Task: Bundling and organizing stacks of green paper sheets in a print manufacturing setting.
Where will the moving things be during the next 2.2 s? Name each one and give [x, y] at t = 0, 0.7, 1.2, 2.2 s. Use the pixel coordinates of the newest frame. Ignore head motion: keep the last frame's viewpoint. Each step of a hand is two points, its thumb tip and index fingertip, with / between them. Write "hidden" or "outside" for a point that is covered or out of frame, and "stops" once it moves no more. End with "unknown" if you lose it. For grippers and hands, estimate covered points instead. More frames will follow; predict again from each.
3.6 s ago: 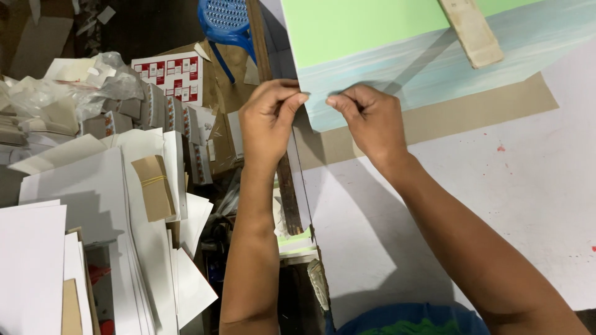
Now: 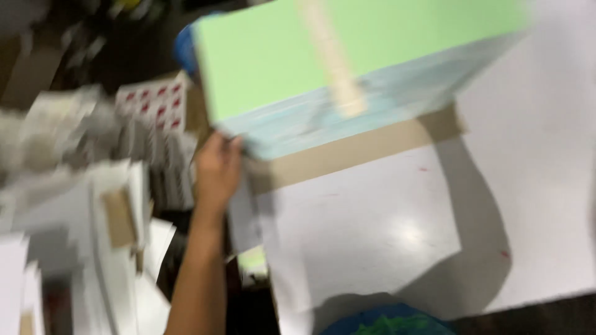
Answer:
tall stack of green-topped paper: [349, 74] [352, 76] [361, 79] [348, 74]
left hand: [238, 139]/[236, 137] [246, 139]/[238, 134] [180, 109]/[216, 98] [214, 103]/[224, 94]
right hand: [556, 17]/outside [466, 69]/[467, 64] outside/[500, 12] [523, 9]/[503, 7]

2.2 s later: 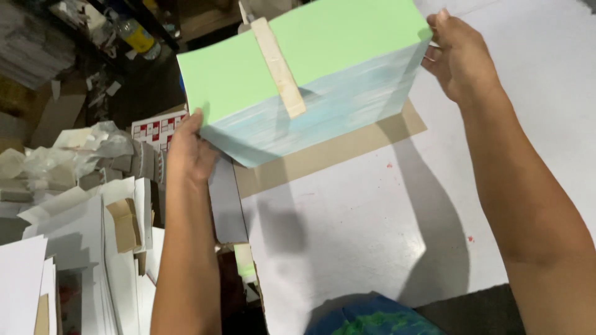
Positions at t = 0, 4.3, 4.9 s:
tall stack of green-topped paper: [305, 82] [322, 98] [323, 100]
left hand: [196, 110]/[207, 105] [218, 160]/[186, 129] [224, 144]/[214, 134]
right hand: [438, 22]/[428, 22] [457, 74]/[465, 39] unknown

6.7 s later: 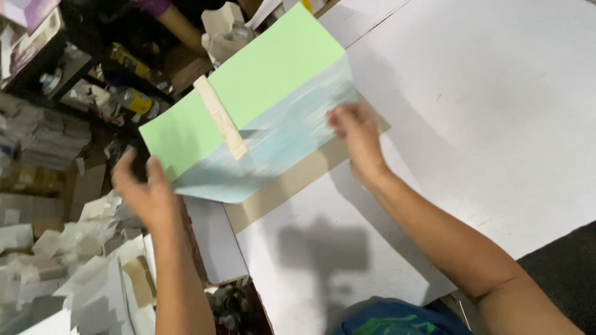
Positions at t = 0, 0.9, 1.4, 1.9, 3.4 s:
flat pale wooden stick: [221, 117] [230, 104] [230, 107] hidden hidden
left hand: [156, 160]/[138, 154] [220, 141]/[212, 135] [219, 158]/[209, 142] outside outside
right hand: [343, 106]/[340, 106] [248, 130]/[244, 139] [338, 228]/[335, 230] [341, 225]/[340, 220] outside

